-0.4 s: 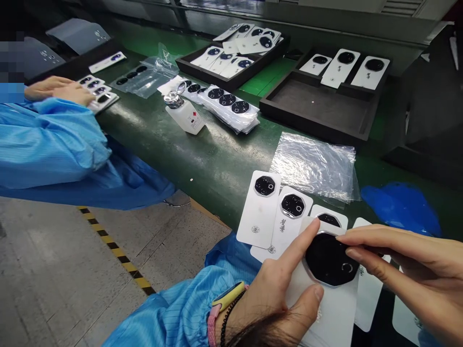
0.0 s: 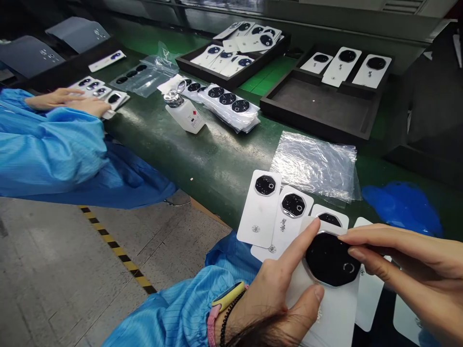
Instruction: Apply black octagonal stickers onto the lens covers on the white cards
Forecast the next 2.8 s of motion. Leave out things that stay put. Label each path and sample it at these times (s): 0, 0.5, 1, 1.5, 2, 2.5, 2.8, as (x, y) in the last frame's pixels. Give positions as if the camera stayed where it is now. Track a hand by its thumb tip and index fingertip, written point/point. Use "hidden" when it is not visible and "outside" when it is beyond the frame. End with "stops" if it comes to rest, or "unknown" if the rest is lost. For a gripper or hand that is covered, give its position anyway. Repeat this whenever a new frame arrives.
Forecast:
white card with lens cover: (326, 299) (327, 298) (326, 299) (325, 301) (324, 302) (324, 294) (334, 293)
black octagonal sticker: (332, 258) (330, 257) (329, 258) (328, 262) (329, 266) (330, 259) (341, 266)
left hand: (321, 291)/(315, 219) (320, 293)/(313, 218) (322, 290)/(315, 219) (317, 292)/(314, 221) (321, 296)/(305, 215) (320, 285)/(279, 203) (321, 273)/(321, 238)

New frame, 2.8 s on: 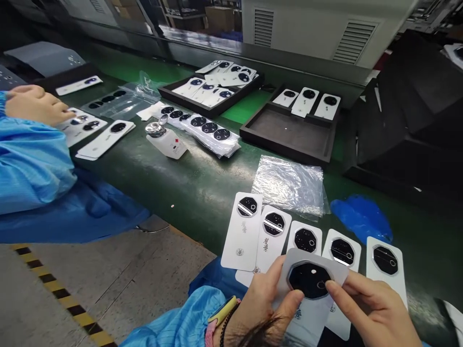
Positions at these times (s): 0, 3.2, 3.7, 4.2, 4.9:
white card with lens cover: (305, 307) (240, 240) (243, 240) (248, 236) (232, 231)
black octagonal sticker: (310, 280) (244, 211) (247, 210) (253, 209) (239, 210)
white card with lens cover: (242, 231) hidden (236, 198) (235, 204) (229, 203)
white card with lens cover: (340, 270) (340, 270) (340, 270) (343, 232) (318, 256)
white card with lens cover: (387, 280) (387, 280) (325, 279) (324, 277) (287, 267)
left hand: (296, 289)/(297, 255) (241, 208)/(234, 183) (256, 247)/(252, 216) (252, 245)/(257, 216) (239, 251)/(246, 221)

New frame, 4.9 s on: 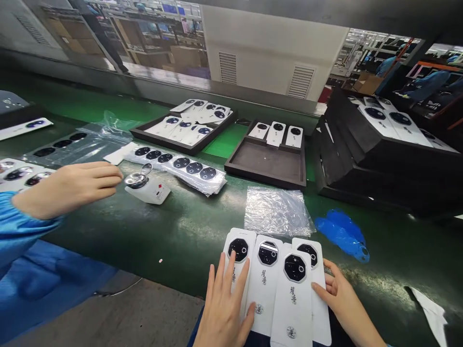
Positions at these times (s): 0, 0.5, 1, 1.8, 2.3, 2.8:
white card with lens cover: (234, 275) (225, 283) hidden hidden hidden hidden
white card with lens cover: (227, 246) (246, 238) hidden hidden hidden hidden
white card with lens cover: (317, 280) (312, 284) (299, 258) hidden hidden hidden
white card with lens cover: (293, 299) (290, 300) (308, 303) (298, 301) (308, 311) (310, 301)
left hand: (245, 295)/(247, 262) (213, 337)/(230, 292) outside/(306, 311) (305, 346)/(310, 322) (295, 324)/(303, 303) (276, 313)/(284, 280)
right hand: (310, 278)/(310, 258) (318, 279)/(312, 266) (315, 288)/(301, 269) (324, 264)/(315, 252) (302, 274)/(296, 246) (320, 270)/(317, 262)

